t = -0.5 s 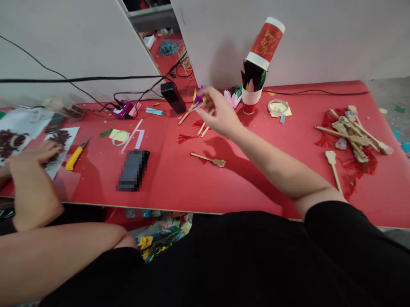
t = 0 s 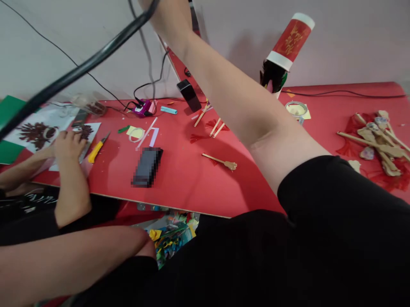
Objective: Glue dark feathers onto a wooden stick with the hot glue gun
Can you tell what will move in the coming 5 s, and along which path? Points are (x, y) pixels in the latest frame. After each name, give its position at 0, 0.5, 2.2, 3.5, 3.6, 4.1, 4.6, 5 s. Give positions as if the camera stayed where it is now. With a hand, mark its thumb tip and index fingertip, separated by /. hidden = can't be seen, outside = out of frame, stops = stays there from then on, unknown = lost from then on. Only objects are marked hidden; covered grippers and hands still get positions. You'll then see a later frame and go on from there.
pink hot glue gun: hidden (144, 108) (328, 123) (302, 146) (301, 147) (308, 143) (296, 136) (288, 142)
wooden stick with red tassel: (220, 161) (220, 161) (223, 161) (261, 146) (261, 146) (260, 149) (256, 142) (255, 143)

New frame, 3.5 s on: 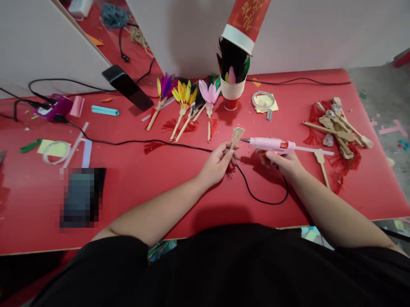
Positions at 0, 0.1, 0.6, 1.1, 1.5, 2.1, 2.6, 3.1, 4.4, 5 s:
pink hot glue gun: (274, 145) (273, 146) (279, 141) (267, 135) (259, 141) (258, 142) (256, 141) (259, 139) (266, 137) (263, 139)
wooden stick with red tassel: (232, 147) (232, 147) (231, 151) (226, 142) stops
left hand: (238, 149)/(237, 149) (237, 149)/(238, 151) (237, 151)/(237, 153) (232, 143)/(231, 146) (230, 140)/(227, 147) (230, 139)/(229, 150) (229, 137)/(227, 151) (230, 138)/(226, 152) (229, 138)/(227, 151) (229, 143)/(228, 154)
right hand: (263, 152)/(260, 152) (263, 153)/(262, 152) (267, 149)/(266, 148) (252, 143)/(253, 145) (249, 146)/(249, 152) (243, 146)/(255, 159) (239, 145)/(250, 151) (242, 145)/(253, 150) (256, 141)/(254, 145) (246, 143)/(255, 148)

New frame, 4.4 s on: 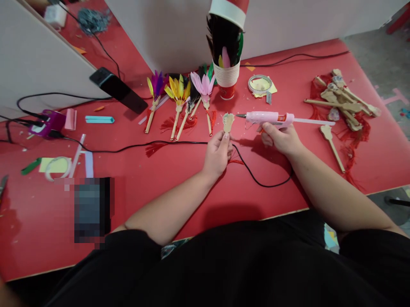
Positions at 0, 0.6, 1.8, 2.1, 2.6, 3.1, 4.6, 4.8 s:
pink hot glue gun: (271, 118) (267, 122) (267, 121) (268, 120) (268, 120) (295, 103) (265, 134) (265, 133)
left hand: (232, 126)/(231, 140) (233, 130)/(233, 143) (233, 132)/(232, 144) (233, 131)/(232, 144) (233, 130)/(231, 144) (228, 130)/(229, 141) (239, 133)/(238, 147) (239, 134)/(237, 147)
right hand: (262, 123)/(259, 130) (250, 128)/(260, 134) (249, 128)/(260, 129) (249, 127)/(261, 130) (249, 129)/(260, 130) (282, 106)/(275, 116) (249, 137)/(257, 140) (255, 135)/(259, 139)

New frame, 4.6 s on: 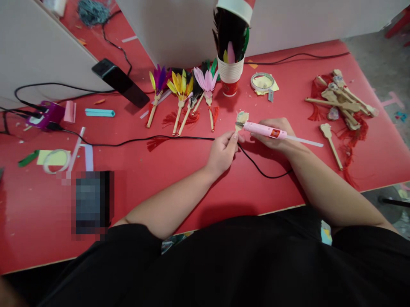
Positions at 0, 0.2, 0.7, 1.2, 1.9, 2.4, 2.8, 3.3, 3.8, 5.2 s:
pink hot glue gun: (266, 131) (266, 131) (263, 130) (263, 130) (268, 131) (264, 129) (264, 129) (265, 128) (264, 128) (270, 121)
right hand: (251, 134)/(258, 137) (256, 132)/(260, 137) (258, 133)/(259, 136) (259, 133)/(258, 134) (262, 134)/(258, 133) (258, 133)/(262, 137) (258, 132)/(261, 135) (260, 131)/(260, 133) (258, 130)/(259, 133) (250, 128)/(261, 130)

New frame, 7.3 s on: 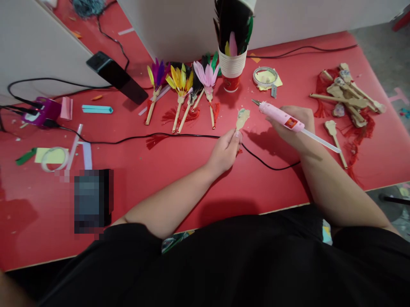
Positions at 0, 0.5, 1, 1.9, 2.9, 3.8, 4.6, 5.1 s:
pink hot glue gun: (282, 118) (275, 123) (280, 126) (295, 117) (281, 128) (286, 125) (287, 124) (290, 123)
right hand: (264, 120)/(278, 130) (259, 125)/(273, 132) (259, 129)/(279, 135) (269, 114)/(288, 126) (259, 128)/(280, 136) (262, 127)/(279, 133) (263, 122)/(276, 131) (259, 125)/(275, 135)

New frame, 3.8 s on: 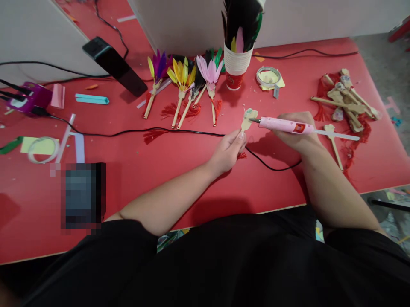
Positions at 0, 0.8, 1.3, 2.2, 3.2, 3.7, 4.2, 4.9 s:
pink hot glue gun: (288, 126) (289, 125) (292, 124) hidden (276, 126) (284, 130) (279, 129) (282, 133)
left hand: (250, 126)/(238, 147) (247, 131)/(236, 149) (245, 129)/(235, 147) (246, 129)/(236, 146) (245, 128)/(236, 146) (244, 127)/(236, 145) (242, 121)/(233, 144) (251, 127)/(237, 147)

